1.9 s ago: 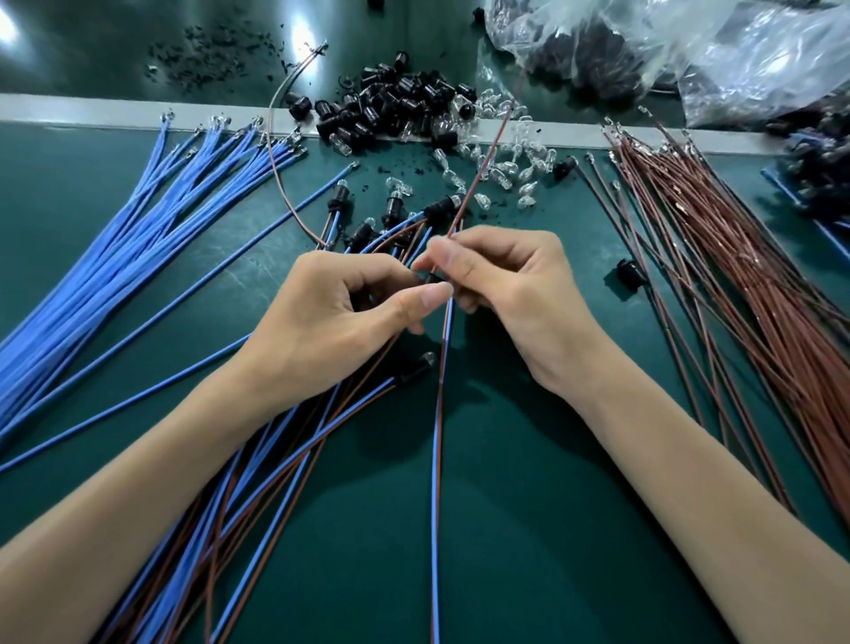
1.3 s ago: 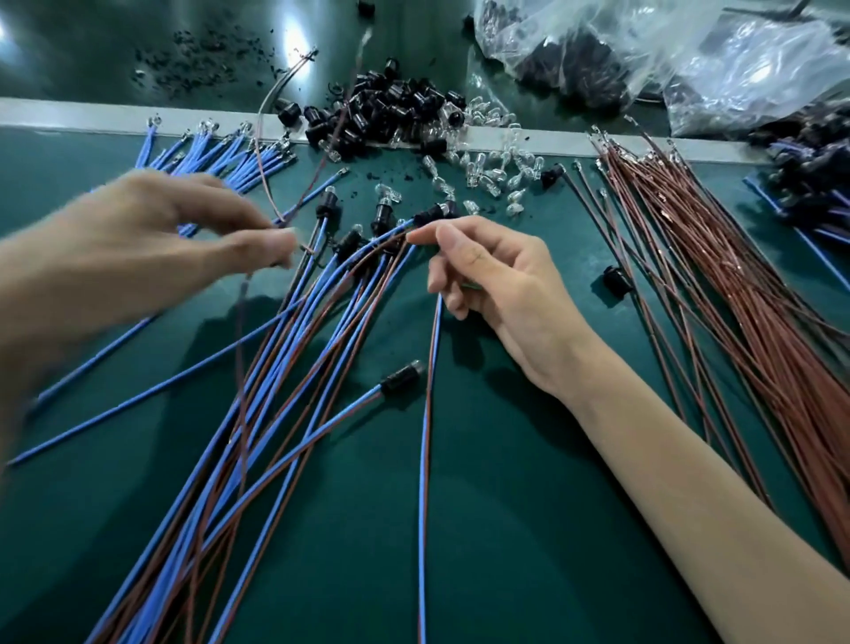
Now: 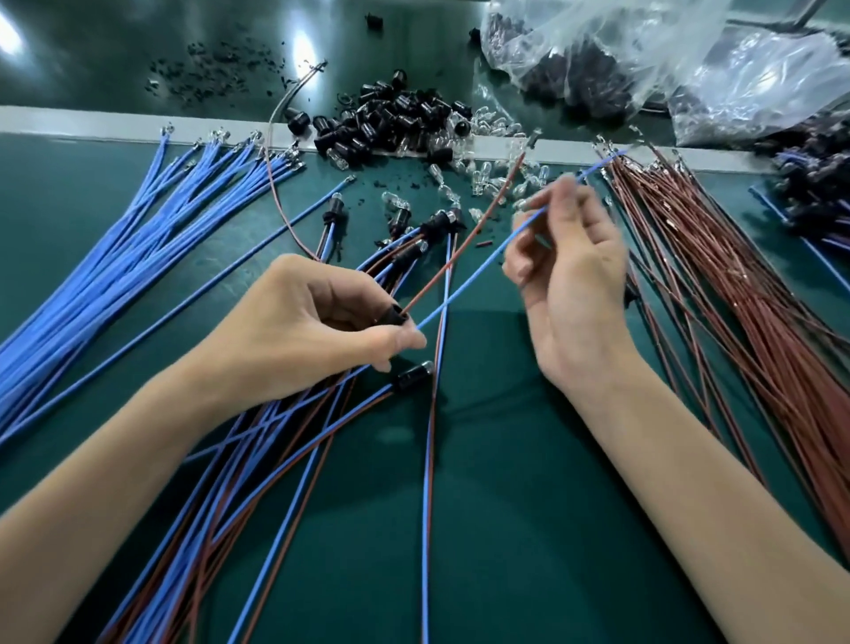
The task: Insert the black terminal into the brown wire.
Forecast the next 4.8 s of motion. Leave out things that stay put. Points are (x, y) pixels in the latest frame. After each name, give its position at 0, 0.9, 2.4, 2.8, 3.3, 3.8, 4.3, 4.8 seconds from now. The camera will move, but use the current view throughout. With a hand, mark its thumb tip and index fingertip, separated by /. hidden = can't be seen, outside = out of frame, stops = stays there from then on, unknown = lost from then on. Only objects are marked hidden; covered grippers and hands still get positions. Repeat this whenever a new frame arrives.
brown wire: (402, 311) (402, 280) (410, 286) (407, 289) (408, 278) (405, 285) stops
black terminal socket: (392, 317) (396, 291) (405, 297) (403, 300) (401, 290) (397, 307) (404, 293) (404, 290)
blue wire: (425, 321) (481, 215) (542, 189) (538, 188) (547, 190) (552, 191) (559, 192) (572, 214)
left hand: (429, 348)/(421, 330) (418, 309)/(421, 312) (422, 313)/(423, 311) (420, 309)/(425, 315) (414, 286)/(427, 319) (401, 290)/(419, 334) (415, 309)/(416, 296) (411, 291)/(422, 304)
right hand: (549, 184)/(532, 211) (432, 237)/(414, 249) (453, 223)/(437, 239) (427, 244)/(415, 249) (432, 243)/(423, 262) (426, 248)/(415, 254) (425, 254)/(432, 252) (420, 250)/(431, 259)

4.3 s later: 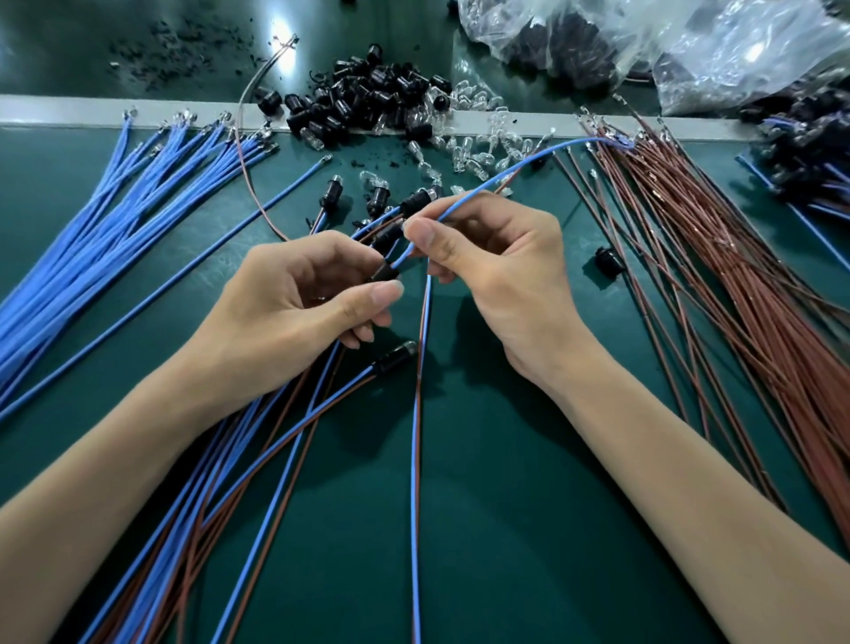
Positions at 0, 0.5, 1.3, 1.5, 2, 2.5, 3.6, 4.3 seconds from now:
brown wire: (389, 264) (391, 264) (394, 264) (386, 263) (391, 269) (396, 251) (381, 242) (398, 251)
black terminal socket: (384, 274) (384, 271) (382, 271) (377, 270) (378, 274) (380, 265) (381, 241) (398, 251)
blue wire: (538, 155) (551, 179) (544, 182) (543, 182) (546, 183) stops
left hand: (396, 289)/(397, 277) (391, 271)/(404, 285) (392, 277)/(405, 281) (394, 281)/(402, 279) (394, 281)/(405, 279) (400, 287)/(392, 255) (386, 256)/(375, 228) (396, 271)/(397, 264)
right hand: (404, 233)/(411, 228) (399, 228)/(410, 237) (401, 224)/(413, 232) (399, 226)/(410, 234) (392, 244)/(403, 250) (417, 209)/(422, 219) (422, 196)/(435, 203) (424, 200)/(434, 203)

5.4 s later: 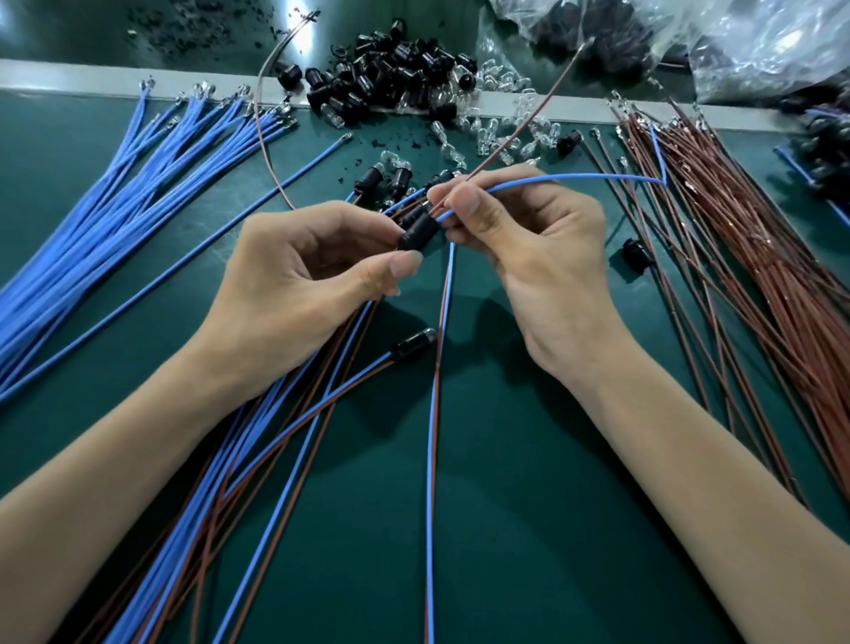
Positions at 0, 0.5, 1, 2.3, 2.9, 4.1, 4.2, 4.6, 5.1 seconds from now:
brown wire: (416, 231) (413, 232) (407, 242) (416, 244) (415, 253) (405, 226) (405, 227) (405, 232) (413, 244)
black terminal socket: (420, 232) (415, 232) (407, 242) (422, 243) (417, 252) (402, 227) (402, 228) (406, 233) (415, 246)
blue wire: (584, 175) (590, 165) (580, 172) (569, 187) (568, 185) (565, 196) (570, 192) (567, 193) (568, 180)
left hand: (422, 262)/(416, 237) (415, 258)/(419, 230) (418, 262)/(414, 243) (420, 266)/(418, 244) (390, 246)/(370, 284) (405, 239)/(406, 223) (406, 240)/(407, 226) (407, 243)/(413, 235) (416, 253)/(422, 247)
right hand: (448, 194)/(456, 196) (444, 203)/(453, 209) (423, 210)/(436, 213) (428, 217)/(425, 223) (415, 223)/(414, 238) (432, 216)/(428, 218) (431, 218)/(437, 215) (410, 221)/(428, 224) (417, 215)/(434, 231)

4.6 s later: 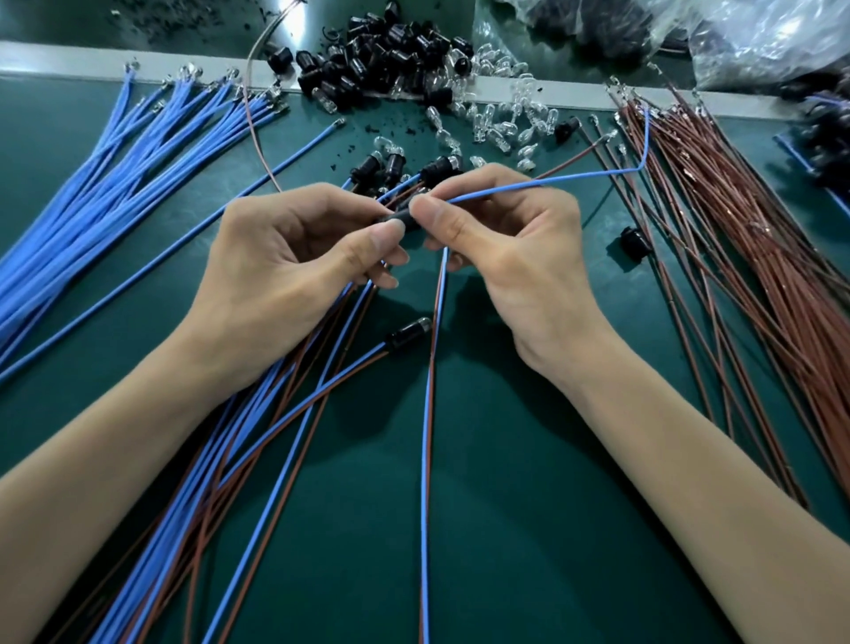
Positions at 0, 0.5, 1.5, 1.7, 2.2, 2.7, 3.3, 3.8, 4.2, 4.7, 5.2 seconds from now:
brown wire: (401, 218) (410, 231) (432, 245) (422, 238) (415, 244) (417, 248) (417, 245) (327, 346) (247, 375) (242, 417) (246, 424)
black terminal socket: (402, 219) (411, 232) (427, 247) (422, 235) (414, 241) (419, 245) (417, 244) (410, 230) (402, 243) hidden hidden
blue wire: (568, 177) (569, 163) (499, 175) (472, 184) (430, 226) (347, 324) (314, 359) (306, 356) (229, 375) (247, 410) (246, 417)
small clear bulb: (478, 162) (478, 162) (478, 162) (478, 162) (478, 162) (478, 162) (478, 162) (478, 162) (478, 162) (477, 170) (446, 214)
left hand: (404, 229)/(410, 221) (413, 240)/(418, 234) (426, 251)/(426, 269) (423, 243)/(424, 259) (422, 249)/(423, 253) (425, 252)/(426, 255) (421, 249)/(422, 255) (411, 232)/(413, 237) (416, 234)/(427, 225) (414, 203)/(432, 205) (431, 213)/(433, 253)
right hand: (407, 207)/(425, 210) (413, 201)/(431, 217) (494, 143)/(486, 187) (442, 179)/(434, 205) (524, 137)/(521, 161) (456, 198)/(467, 202) (547, 129)/(575, 82) (480, 155)/(459, 179) (429, 214)/(434, 215) (479, 175)/(472, 163) (444, 224)/(441, 207)

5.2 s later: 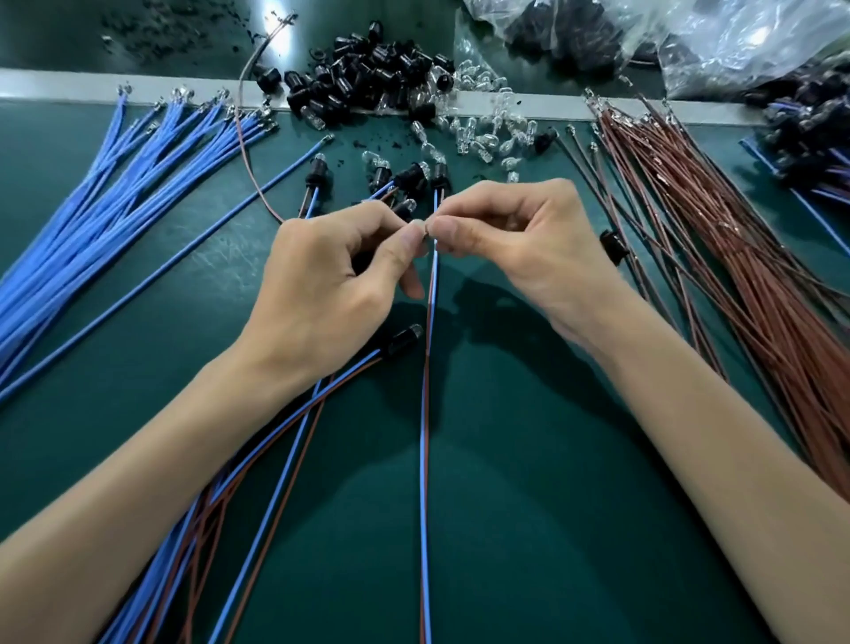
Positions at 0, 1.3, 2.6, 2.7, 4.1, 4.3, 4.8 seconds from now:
brown wire: (246, 432) (252, 411) (246, 420) (245, 421) (231, 449) (236, 447) (233, 442)
blue wire: (246, 425) (256, 409) (249, 414) (249, 414) (229, 442) stops
small clear bulb: (430, 226) (424, 225) (411, 237) (411, 236) (413, 227) (418, 227) (422, 228)
left hand: (416, 224)/(420, 262) (418, 241)/(414, 262) (420, 243)/(419, 265) (422, 240)/(421, 262) (400, 225)/(414, 233) (402, 225)/(414, 245) (410, 226)/(411, 250)
right hand: (429, 235)/(426, 219) (426, 235)/(423, 217) (416, 243)/(399, 219) (419, 240)/(399, 230) (420, 233)/(424, 208) stops

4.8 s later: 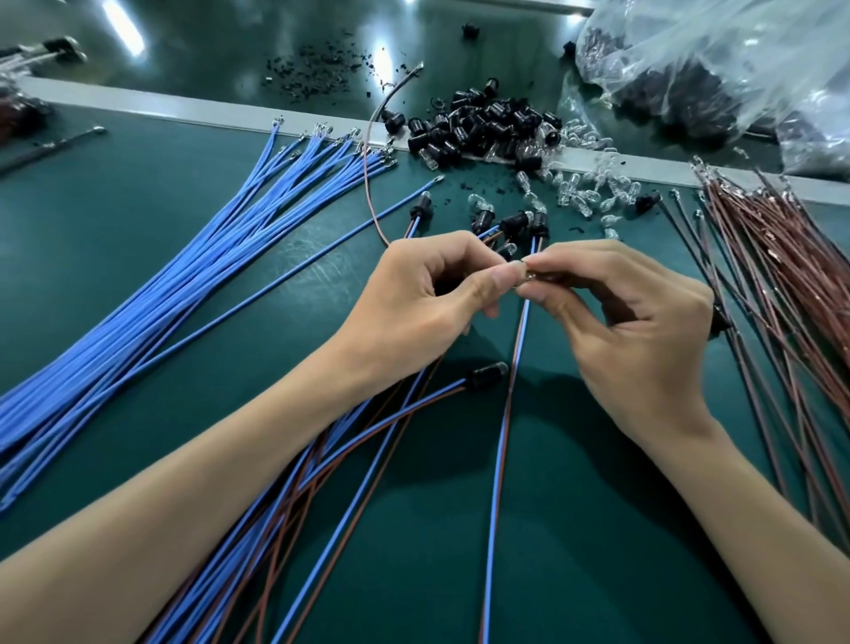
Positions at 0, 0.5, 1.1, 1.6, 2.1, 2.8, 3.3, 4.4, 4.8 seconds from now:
brown wire: (323, 438) (315, 447) (326, 433) (318, 426) (322, 426) (341, 409) (329, 411) (336, 410) (332, 420)
black terminal socket: hidden hidden hidden hidden hidden (491, 275) (507, 291) (523, 274) (509, 287)
blue wire: (323, 434) (315, 444) (322, 433) (312, 426) (312, 423) (321, 382) (310, 395) (312, 408) (300, 418)
small clear bulb: (529, 272) (522, 276) (525, 287) (521, 293) (517, 295) (547, 265) (526, 288) (548, 268) (532, 279)
left hand: (515, 268)/(513, 291) (508, 251)/(504, 298) (515, 259)/(505, 311) (515, 273)/(495, 318) (515, 283)/(498, 325) (494, 294)/(477, 324) (504, 287)/(485, 336) (524, 286)/(517, 285) (511, 291)/(501, 305)
right hand: (521, 279)/(532, 252) (520, 280)/(537, 256) (523, 286)/(536, 263) (511, 298)/(530, 264) (504, 299)/(516, 264) (553, 264)/(555, 239) (523, 287)/(525, 270) (547, 268)/(557, 250) (524, 282)/(539, 255)

